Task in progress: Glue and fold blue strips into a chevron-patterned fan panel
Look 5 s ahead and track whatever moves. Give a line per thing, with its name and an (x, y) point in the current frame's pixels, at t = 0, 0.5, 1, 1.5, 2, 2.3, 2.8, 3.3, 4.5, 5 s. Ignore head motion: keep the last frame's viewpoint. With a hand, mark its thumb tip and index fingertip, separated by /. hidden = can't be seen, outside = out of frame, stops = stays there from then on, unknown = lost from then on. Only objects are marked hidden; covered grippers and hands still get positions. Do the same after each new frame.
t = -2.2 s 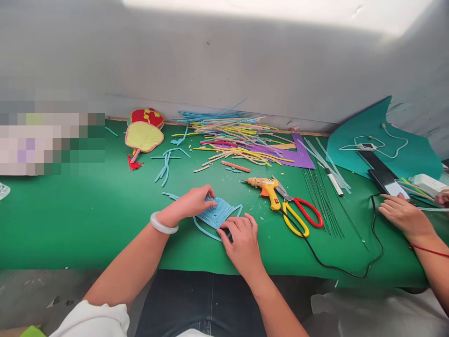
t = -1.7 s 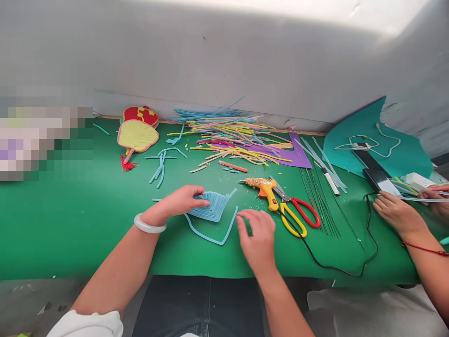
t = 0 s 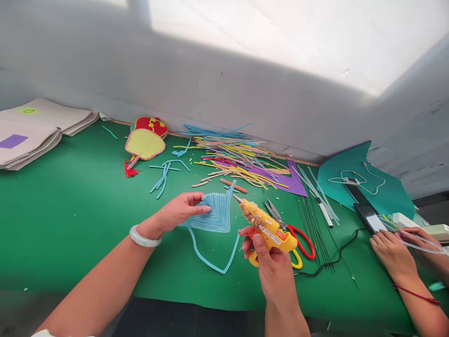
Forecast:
yellow hot glue gun: (267, 227) (265, 227) (265, 230) (263, 231) (263, 234) (262, 235) (262, 238) (262, 238) (264, 243) (263, 245)
right hand: (253, 233)/(245, 232) (251, 231)/(243, 236) (251, 234)/(242, 239) (250, 236)/(241, 243) (250, 238)/(241, 245) (249, 239)/(242, 248) (248, 244)/(240, 251) (248, 245)/(241, 254) (249, 249)/(242, 256) (248, 250)/(240, 257)

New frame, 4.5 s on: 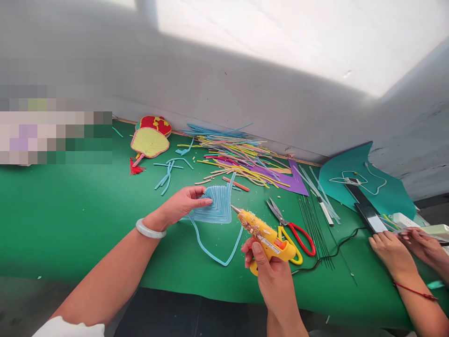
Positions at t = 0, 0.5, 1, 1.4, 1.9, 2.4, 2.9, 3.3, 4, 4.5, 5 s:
light blue chevron pipe-cleaner panel: (215, 205) (214, 203) (214, 202) (212, 200) (212, 199) (212, 197) (207, 187) (176, 157) (217, 194) stops
left hand: (214, 201)/(213, 200) (214, 201)/(213, 198) (212, 199)/(211, 198) (211, 197)/(212, 194) (210, 196)/(211, 193) (209, 193)/(210, 191) (203, 185)/(206, 182) (176, 163)/(171, 158) (215, 192)/(219, 192) stops
right hand: (251, 241)/(244, 249) (250, 243)/(242, 250) (250, 246)/(243, 254) (250, 245)/(243, 257) (250, 247)/(243, 259) (247, 246)/(240, 258) (244, 246)/(238, 254) (248, 246)/(241, 256) (252, 236)/(245, 243) (249, 235)/(242, 240) (246, 237)/(240, 241)

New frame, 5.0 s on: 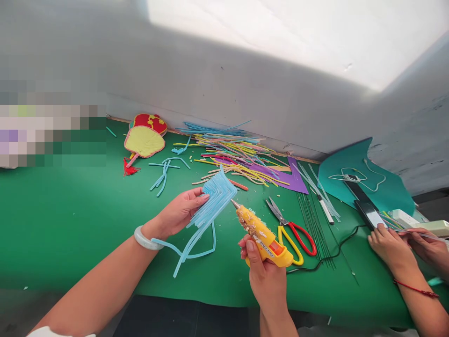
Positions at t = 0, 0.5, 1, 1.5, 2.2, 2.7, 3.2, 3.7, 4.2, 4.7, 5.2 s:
yellow hot glue gun: (263, 237) (258, 240) (255, 242) (253, 243) (248, 247) (244, 250) (242, 252) (239, 255) (247, 251) (255, 245) (263, 243)
right hand: (245, 241)/(239, 244) (243, 243)/(238, 248) (239, 246)/(237, 252) (238, 248)/(235, 248) (235, 252)/(233, 256) (232, 256)/(232, 260) (231, 256)/(232, 263) (229, 258)/(230, 267) (234, 254)/(235, 262) (241, 250)/(239, 254) (247, 246)/(244, 254)

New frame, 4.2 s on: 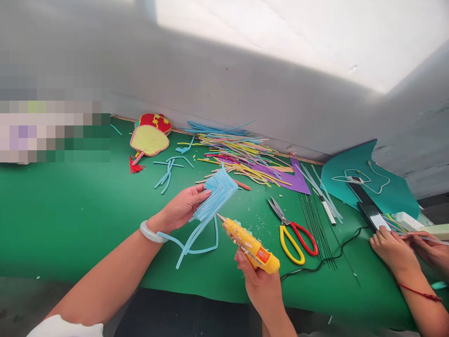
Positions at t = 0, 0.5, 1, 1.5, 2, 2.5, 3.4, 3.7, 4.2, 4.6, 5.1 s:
light blue chevron pipe-cleaner panel: (216, 194) (218, 195) (219, 197) (219, 199) (219, 201) (219, 202) (213, 189) (216, 193) (219, 192) (213, 174) (213, 209)
yellow hot glue gun: (250, 246) (258, 241) (265, 239) (273, 238) (275, 238) (276, 238) (267, 216) (253, 207) (253, 211) stops
left hand: (216, 192)/(220, 190) (216, 194)/(222, 190) (217, 196)/(222, 193) (218, 198)/(222, 197) (218, 199)/(219, 199) (217, 199)/(219, 200) (211, 189)/(213, 190) (215, 194)/(216, 194) (220, 193)/(218, 195) (214, 174)/(209, 175) (214, 208)/(204, 207)
right hand: (237, 250)/(237, 258) (243, 247)/(241, 251) (249, 242)/(246, 251) (254, 242)/(249, 249) (259, 241)/(252, 249) (257, 242)/(254, 250) (258, 223)/(259, 220) (257, 218)/(255, 207) (240, 232)/(238, 220) (217, 250)/(215, 251) (221, 252)/(217, 247)

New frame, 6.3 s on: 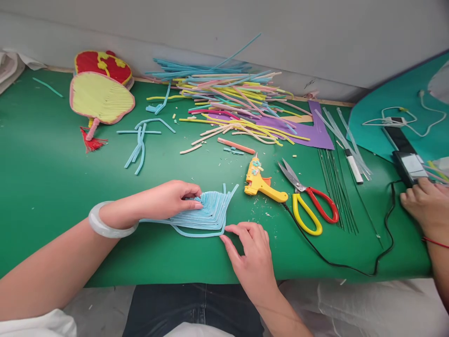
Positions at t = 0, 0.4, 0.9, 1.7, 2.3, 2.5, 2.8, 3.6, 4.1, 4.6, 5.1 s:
left hand: (205, 206)/(193, 208) (205, 207)/(191, 208) (204, 208)/(196, 209) (196, 207)/(227, 196) (193, 214)/(229, 211) (190, 214)/(229, 209) (189, 213)/(229, 207) (188, 211)/(227, 206) (188, 212)/(225, 206) stops
right hand: (226, 235)/(225, 231) (226, 234)/(223, 231) (225, 233)/(223, 233) (224, 232)/(224, 227) (251, 192)/(238, 188) (240, 184)/(224, 185) (237, 183)/(224, 185) (241, 186)/(227, 186) (232, 185)/(231, 188) stops

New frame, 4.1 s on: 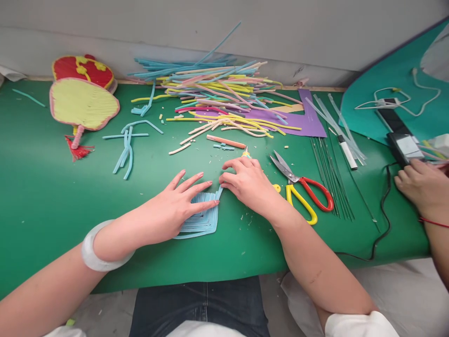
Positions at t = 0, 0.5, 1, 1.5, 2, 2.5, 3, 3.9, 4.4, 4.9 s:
left hand: (180, 212)/(217, 203) (180, 210)/(216, 200) (180, 210)/(216, 201) (179, 210)/(215, 201) (182, 210)/(215, 202) (183, 209)/(215, 202) (185, 205)/(214, 199) (200, 207)/(217, 203) stops
right hand: (222, 182)/(222, 185) (227, 185)/(223, 184) (224, 184)/(226, 184) (228, 186)/(230, 185) (224, 192)/(225, 193) (223, 191)/(224, 194) (224, 187)/(224, 189) (223, 209)/(219, 208) (225, 211)/(220, 207) (218, 233)/(216, 227)

